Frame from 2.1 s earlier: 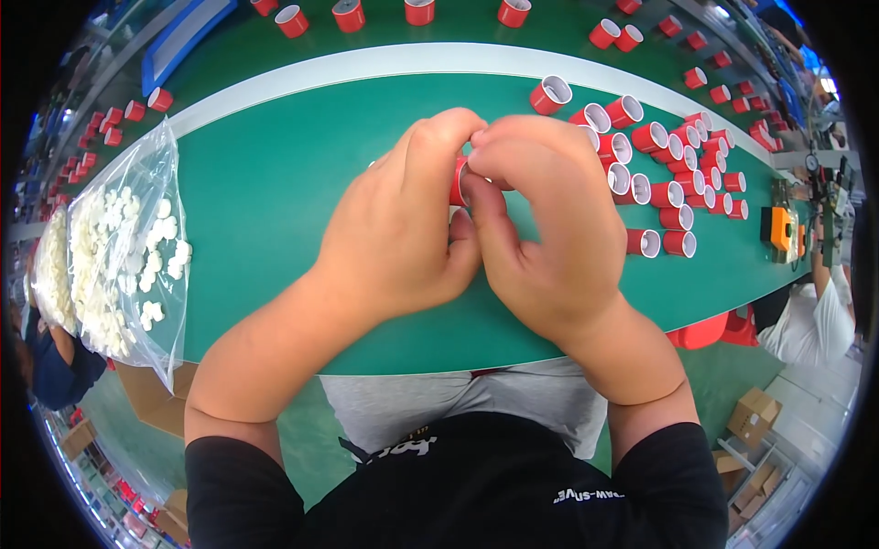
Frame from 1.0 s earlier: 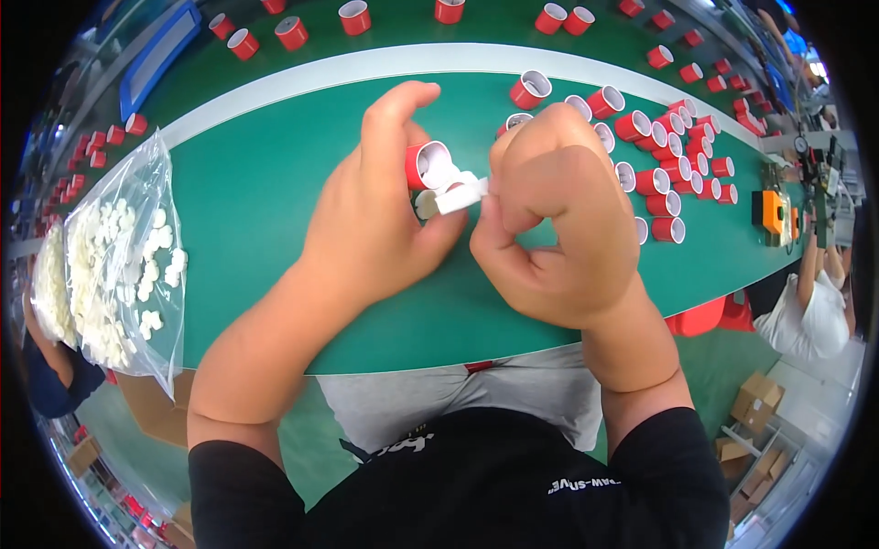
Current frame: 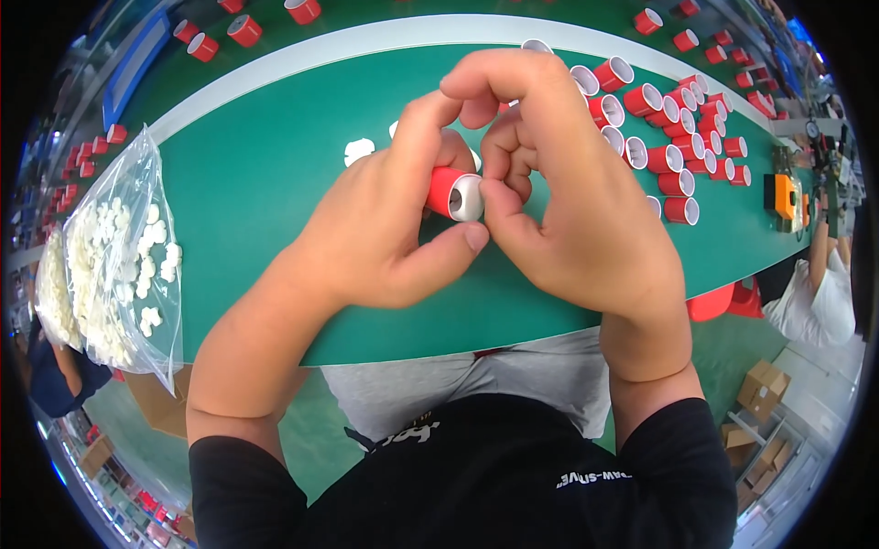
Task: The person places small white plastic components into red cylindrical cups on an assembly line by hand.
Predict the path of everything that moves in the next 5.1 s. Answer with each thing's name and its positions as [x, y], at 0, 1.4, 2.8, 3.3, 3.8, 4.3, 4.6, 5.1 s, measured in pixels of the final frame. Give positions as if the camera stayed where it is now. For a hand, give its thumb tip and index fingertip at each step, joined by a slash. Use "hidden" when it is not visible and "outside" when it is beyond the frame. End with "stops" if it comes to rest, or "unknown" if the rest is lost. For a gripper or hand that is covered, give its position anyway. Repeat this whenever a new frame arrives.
red cylindrical cup: [453, 194] [414, 205] [383, 170] [302, 90] [285, 48] [278, 11] [263, 16] [226, 33]
white notched plastic disc: [468, 198] [422, 212] [386, 181] [306, 89] [286, 48] [277, 7] hidden hidden
red cylindrical cup: hidden hidden outside outside outside outside outside [323, 87]
white notched plastic disc: hidden [464, 166] [464, 166] [464, 166] [449, 162] [435, 159] [425, 156] [461, 227]
left hand: [460, 231]/[460, 102] [415, 198]/[465, 148] [387, 182]/[429, 121] [308, 90]/[326, 53] [294, 52]/[293, 37] [293, 20]/[269, 9] [322, 7]/outside [377, 91]/[333, 49]
right hand: [496, 177]/[455, 89] [504, 150]/[505, 63] [500, 134]/[491, 93] [469, 154]/[457, 124] [458, 175]/[431, 142] [455, 159]/[443, 148] [450, 159]/[443, 149] [477, 226]/[460, 212]

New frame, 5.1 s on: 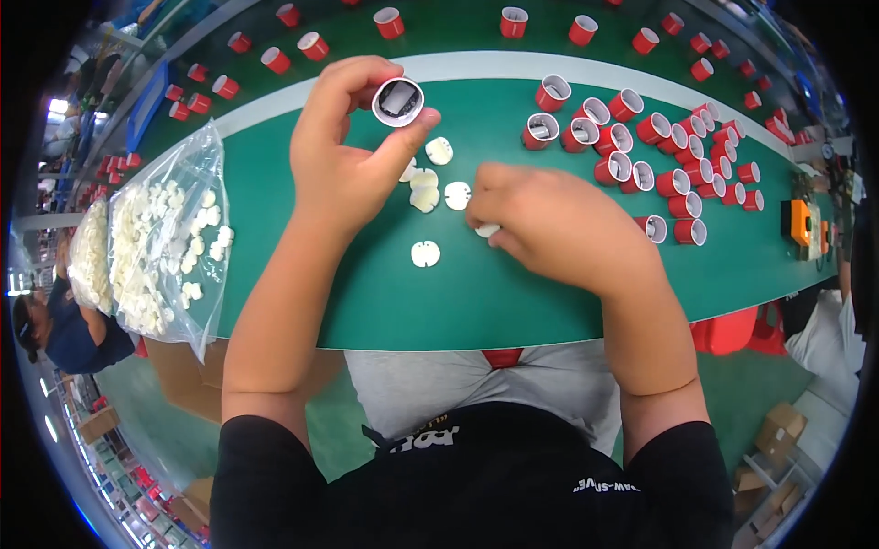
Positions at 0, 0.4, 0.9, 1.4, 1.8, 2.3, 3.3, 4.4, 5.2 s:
red cylindrical cup: [398, 102] [385, 106] [444, 180] [438, 170] [428, 173] [419, 176] [343, 135] [279, 67] hidden
white notched plastic disc: [488, 229] [470, 213] [446, 180] [440, 166] [429, 171] [424, 177] [384, 127] [290, 63] hidden
red cylindrical cup: [514, 22] [514, 22] [514, 22] [514, 22] [514, 22] [514, 22] [514, 22] [514, 22] [308, 46]
white notched plastic disc: [457, 196] [457, 196] [457, 196] [457, 196] [457, 196] [457, 196] [457, 196] [457, 196] [457, 216]
left hand: [425, 114]/[392, 77] [417, 121]/[423, 67] [475, 219]/[479, 143] [468, 205]/[487, 140] [447, 204]/[479, 147] [441, 197]/[466, 162] [421, 131]/[423, 111] [317, 66]/[309, 47] [338, 53]/[310, 32]
right hand: [503, 236]/[489, 222] [504, 223]/[488, 206] [494, 203]/[476, 185] [471, 201]/[474, 163] [454, 213]/[467, 170] [458, 206]/[448, 187] [477, 206]/[474, 179] [472, 205]/[471, 175] [477, 227]/[470, 207]

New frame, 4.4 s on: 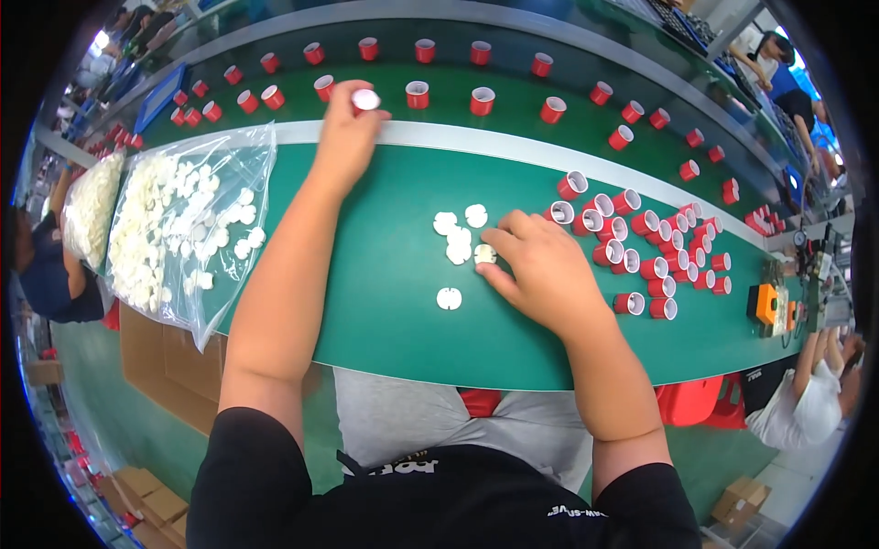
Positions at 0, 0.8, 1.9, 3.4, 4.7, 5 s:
red cylindrical cup: [364, 102] hidden [301, 116] stops
red cylindrical cup: [418, 95] [393, 91] [479, 213] [466, 241] [455, 206] [483, 215]
white notched plastic disc: [485, 254] [481, 271] [507, 230] [470, 241] [457, 205] [485, 214]
left hand: [382, 109]/[377, 88] [397, 102]/[379, 73] [464, 236]/[498, 204] [467, 255]/[488, 236] [461, 216]/[476, 190] [479, 229]/[497, 175]
right hand: [492, 265]/[495, 240] [493, 283]/[493, 265] [498, 252]/[520, 231] [489, 271]/[496, 240] [499, 251]/[490, 226] [496, 238]/[508, 184]

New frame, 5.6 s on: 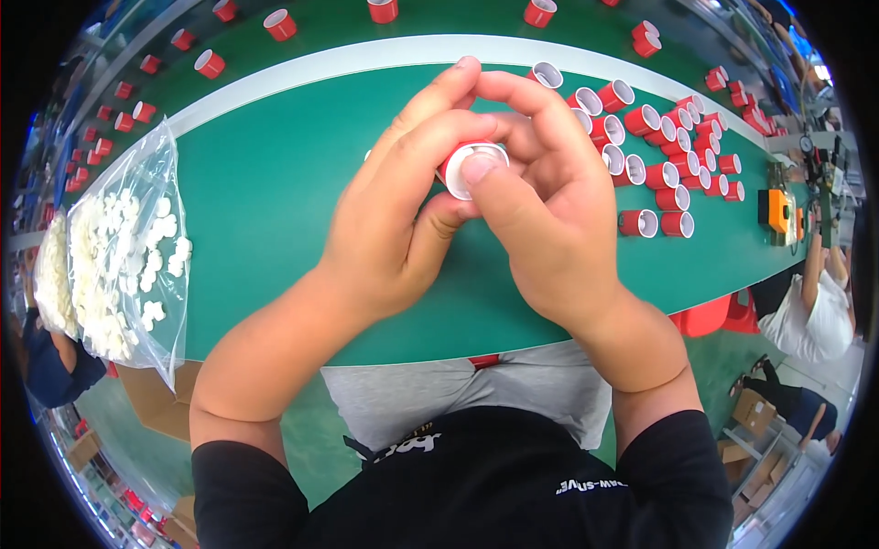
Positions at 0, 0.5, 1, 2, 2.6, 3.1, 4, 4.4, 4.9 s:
red cylindrical cup: [471, 169] [470, 169] [478, 185] [446, 180] [448, 171] [454, 172] [445, 164] [458, 176] [431, 165]
white notched plastic disc: [474, 170] [471, 169] [482, 185] [451, 182] [455, 173] [460, 176] [449, 166] [464, 179] [464, 172]
left hand: [487, 214]/[482, 111] [483, 191]/[490, 119] [488, 190]/[493, 127] [477, 189]/[450, 123] [484, 187]/[457, 119] [479, 188]/[465, 128] [476, 192]/[450, 125] [482, 197]/[467, 126] [442, 191]/[435, 132]
right hand: [471, 165]/[462, 87] [480, 161]/[469, 133] [491, 168]/[456, 134] [431, 347]/[506, 282] [413, 328]/[503, 287] [416, 295]/[472, 257] [435, 305]/[486, 263] [479, 200]/[515, 211] [468, 202]/[475, 175]

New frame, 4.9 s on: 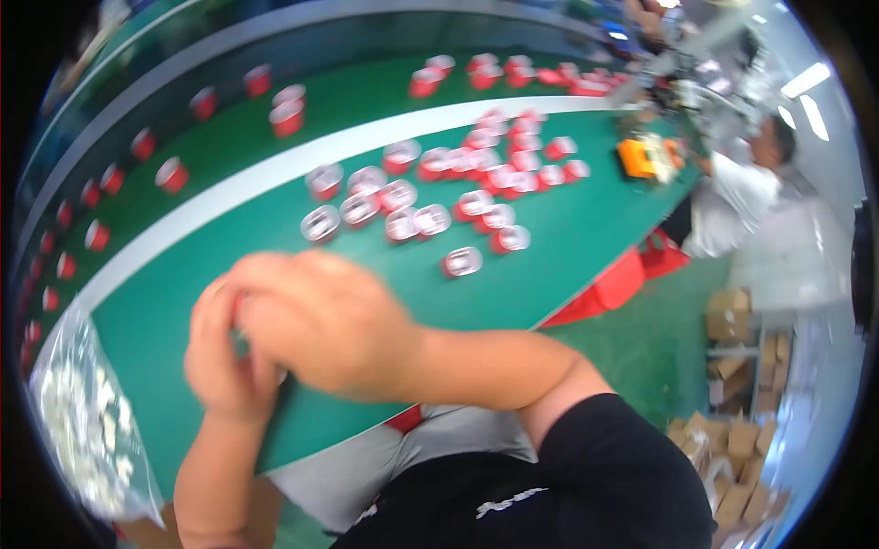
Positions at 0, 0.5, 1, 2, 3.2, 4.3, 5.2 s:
red cylindrical cup: [242, 307] [245, 305] [248, 302] [259, 301] [259, 289] [272, 282] [287, 278]
white notched plastic disc: [255, 311] [256, 303] [258, 296] [271, 297] [267, 287] [280, 281] [299, 275]
left hand: [262, 322]/[232, 282] [261, 317]/[238, 282] [283, 308]/[242, 264] [285, 305]/[249, 265] [289, 295]/[249, 255] [300, 290]/[267, 250] [311, 285]/[279, 247]
right hand: [262, 336]/[248, 321] [258, 324]/[258, 316] [294, 339]/[287, 336] [288, 383]/[306, 353] [280, 380]/[308, 351] [306, 361]/[324, 328] [304, 270]/[313, 272]

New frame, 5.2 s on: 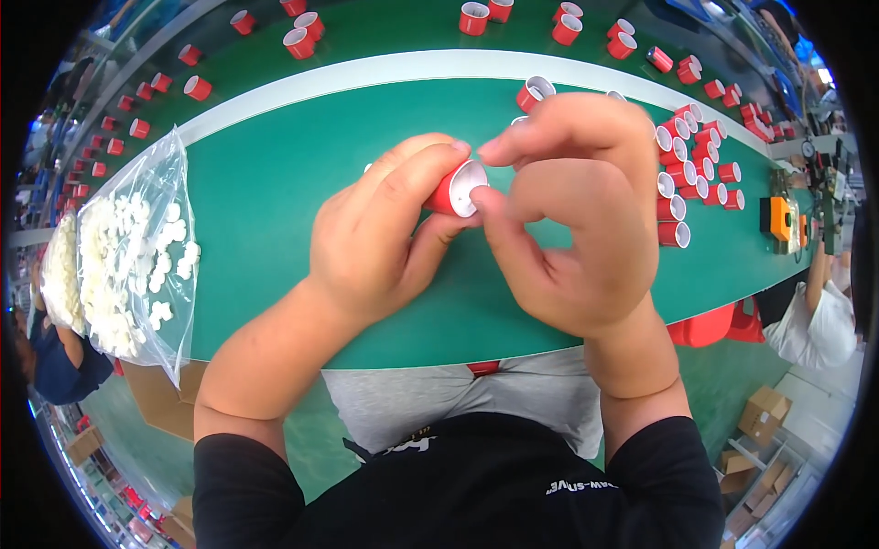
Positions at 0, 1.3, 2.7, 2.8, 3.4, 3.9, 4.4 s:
red cylindrical cup: [457, 189] [500, 205] [352, 94] [347, 96] [368, 97] [386, 98] [386, 98]
white notched plastic disc: [467, 191] hidden [502, 207] [516, 217] outside hidden hidden
left hand: [472, 206]/[460, 150] [494, 217]/[497, 164] [367, 99]/[351, 84] [359, 102]/[346, 92] [414, 140]/[406, 121] [358, 76]/[360, 62] [313, 64]/[298, 53]
right hand: [483, 189]/[512, 200] [518, 192]/[564, 238] [513, 196]/[515, 183] [520, 212]/[520, 200] [719, 6]/outside unknown

